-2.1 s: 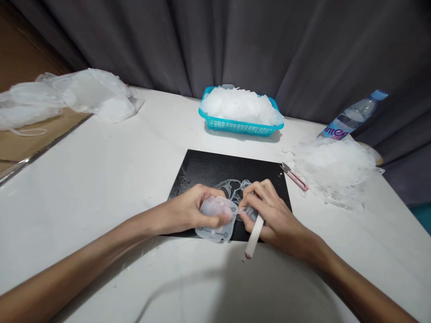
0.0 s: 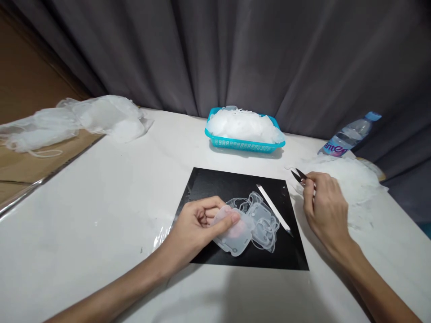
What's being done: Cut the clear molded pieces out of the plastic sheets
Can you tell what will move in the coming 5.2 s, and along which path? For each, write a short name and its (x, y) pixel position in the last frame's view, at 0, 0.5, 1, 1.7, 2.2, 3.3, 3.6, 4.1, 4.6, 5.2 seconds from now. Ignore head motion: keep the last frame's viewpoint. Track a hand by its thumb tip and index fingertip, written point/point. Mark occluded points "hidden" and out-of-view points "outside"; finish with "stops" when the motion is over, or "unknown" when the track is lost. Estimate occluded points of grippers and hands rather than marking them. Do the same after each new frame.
pink thread snips: (303, 179) (266, 221) (262, 220) (260, 220) (260, 220) (261, 219) (262, 218) (296, 183) (292, 182) (318, 190)
clear molded plastic piece: (232, 231) (236, 233) (238, 233) (239, 233) (239, 233) (239, 235) (239, 234) (239, 232) (238, 236) (227, 214)
left hand: (243, 217)/(235, 223) (247, 222)/(244, 223) (247, 225)/(244, 224) (245, 227)/(241, 234) (245, 227)/(241, 235) (245, 228)/(244, 232) (246, 227)/(246, 232) (245, 225)/(245, 223) (245, 225)/(240, 223) (233, 201)/(217, 193)
right hand: (306, 182)/(300, 181) (261, 225)/(250, 224) (261, 224)/(246, 212) (261, 224)/(248, 210) (261, 225)/(248, 212) (261, 225)/(247, 211) (261, 225)/(247, 213) (292, 185)/(283, 178) (289, 185)/(285, 180) (271, 197)/(269, 186)

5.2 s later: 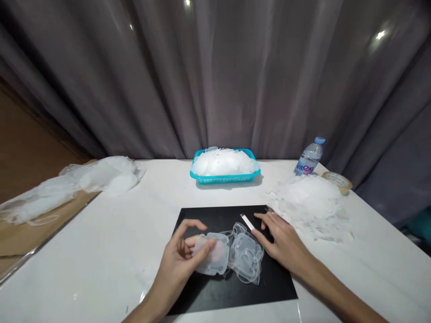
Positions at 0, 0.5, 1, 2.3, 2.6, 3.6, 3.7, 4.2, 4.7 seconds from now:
white craft knife: (249, 223) (256, 230) (264, 229) (254, 220) (274, 205) (266, 208) (267, 208) (261, 214) (286, 229)
clear molded plastic piece: (211, 253) (220, 155) hidden hidden hidden hidden hidden hidden hidden
clear molded plastic piece: (246, 256) (246, 256) (256, 252) (237, 241) (260, 228) (256, 221) (256, 221) (248, 232) (243, 235)
stringy clear plastic trim: (233, 235) (233, 235) (242, 237) (221, 243) (236, 232) (222, 220) stops
left hand: (215, 239)/(203, 233) (229, 146)/(223, 147) (251, 253)/(240, 241) (224, 233)/(228, 228) (232, 248)/(243, 226) (237, 290)/(247, 245) (232, 282)/(236, 233) (231, 253)/(237, 246) (238, 266)/(245, 247)
right hand: (256, 227)/(254, 216) (259, 236)/(256, 234) (270, 236)/(265, 233) (248, 223)/(252, 223) (269, 210)/(270, 209) (265, 213)/(265, 209) (265, 213)/(266, 207) (256, 225)/(257, 213) (273, 219)/(260, 226)

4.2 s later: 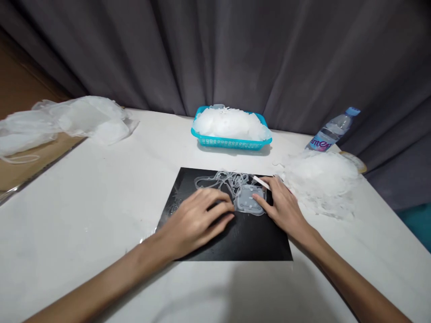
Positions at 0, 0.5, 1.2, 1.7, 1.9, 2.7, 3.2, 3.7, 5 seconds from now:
white craft knife: (263, 183) (295, 200) (283, 217) (281, 218) (281, 218) (283, 234) (282, 241) (273, 243) (310, 193)
clear molded plastic piece: (250, 198) (245, 201) (242, 199) (242, 199) (242, 198) (243, 198) (243, 198) (242, 198) (272, 180)
stringy clear plastic trim: (224, 182) (224, 182) (224, 182) (224, 182) (224, 182) (224, 182) (224, 182) (224, 182) (235, 187)
left hand: (229, 216)/(236, 210) (235, 227)/(243, 211) (236, 234)/(246, 220) (236, 233)/(247, 219) (236, 233)/(244, 214) (238, 232)/(245, 218) (238, 233)/(245, 218) (237, 230)/(242, 217) (225, 222)/(217, 229)
right hand: (256, 193)/(259, 182) (281, 189)/(263, 194) (254, 217)/(252, 216) (253, 218)/(251, 218) (254, 218)/(251, 218) (257, 219)/(248, 222) (255, 219)/(248, 222) (251, 223)/(242, 211) (285, 176)/(278, 173)

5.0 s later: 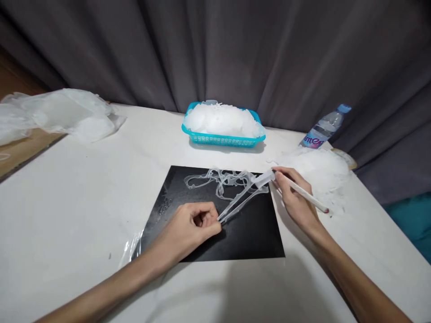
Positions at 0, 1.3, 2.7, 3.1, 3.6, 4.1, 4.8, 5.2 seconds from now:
white craft knife: (302, 192) (263, 242) (256, 246) (247, 254) (267, 229) (243, 227) (351, 189) (269, 217)
clear molded plastic piece: (264, 179) (218, 223) (206, 212) (209, 218) (194, 198) (205, 218) (205, 233) (198, 241)
stringy clear plastic trim: (226, 187) (214, 183) (219, 184) (221, 188) (233, 202) (222, 188) hidden hidden
left hand: (217, 223)/(208, 231) (226, 209)/(220, 208) (226, 210)/(221, 209) (229, 221)/(221, 221) (204, 182)/(197, 187) (217, 200)/(210, 204) (205, 213)/(206, 218) (201, 219)/(201, 223)
right hand: (277, 175)/(271, 172) (240, 220)/(230, 211) (237, 220)/(227, 196) (235, 222)/(232, 227) (258, 200)/(258, 201) (242, 201)/(237, 203) (353, 168)/(333, 163) (263, 192)/(260, 189)

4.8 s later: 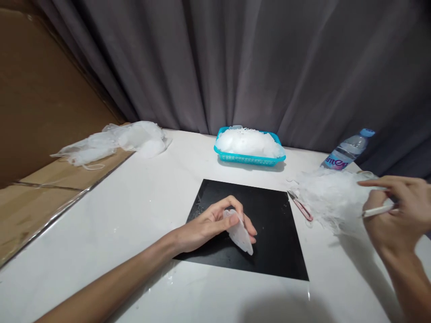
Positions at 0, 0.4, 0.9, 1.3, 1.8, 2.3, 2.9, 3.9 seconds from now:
white craft knife: (380, 210) (292, 231) (270, 229) (267, 225) (282, 192) (267, 163) (246, 185) (238, 195)
clear molded plastic piece: (238, 231) (234, 237) (222, 201) (235, 124) hidden hidden hidden hidden
clear molded plastic sheet: (143, 137) (143, 137) (143, 137) (143, 137) (143, 137) (143, 137) (144, 135) (145, 119)
clear molded plastic sheet: (89, 149) (89, 149) (89, 149) (89, 149) (89, 149) (89, 149) (89, 149) (117, 159)
left hand: (239, 215)/(239, 220) (236, 219)/(235, 224) (233, 195)/(227, 197) (250, 120)/(241, 120) (199, 124)/(198, 118) (133, 141)/(127, 130) (138, 139)/(130, 133) (97, 59)/(107, 82)
right hand: (380, 188)/(357, 182) (286, 206)/(283, 203) (257, 219)/(263, 208) (261, 211)/(264, 207) (276, 179)/(276, 167) (263, 155)/(265, 158) (250, 166)/(248, 167) (239, 179)/(237, 183)

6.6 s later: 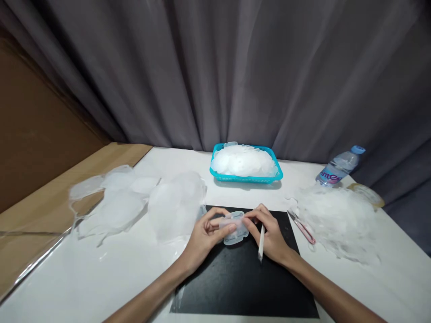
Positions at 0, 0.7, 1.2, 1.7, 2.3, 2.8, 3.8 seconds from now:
white craft knife: (261, 242) (274, 281) (276, 288) (341, 191) (241, 239) (262, 264) hidden
clear molded plastic sheet: (176, 206) (176, 206) (176, 206) (184, 202) (187, 218) (235, 235) (235, 259)
small clear molded plastic piece: (234, 228) (236, 247) (239, 251) hidden hidden hidden hidden
left hand: (235, 226)/(229, 218) (230, 244)/(243, 243) (230, 244)/(245, 240) (197, 199)/(185, 185) (183, 201)/(188, 200) (216, 254)/(231, 246) (211, 239)/(212, 223)
right hand: (245, 219)/(243, 222) (245, 240)/(234, 230) (245, 242)/(233, 233) (335, 187)/(338, 188) (233, 228)/(230, 207) (263, 241)/(248, 236) (279, 233)/(272, 247)

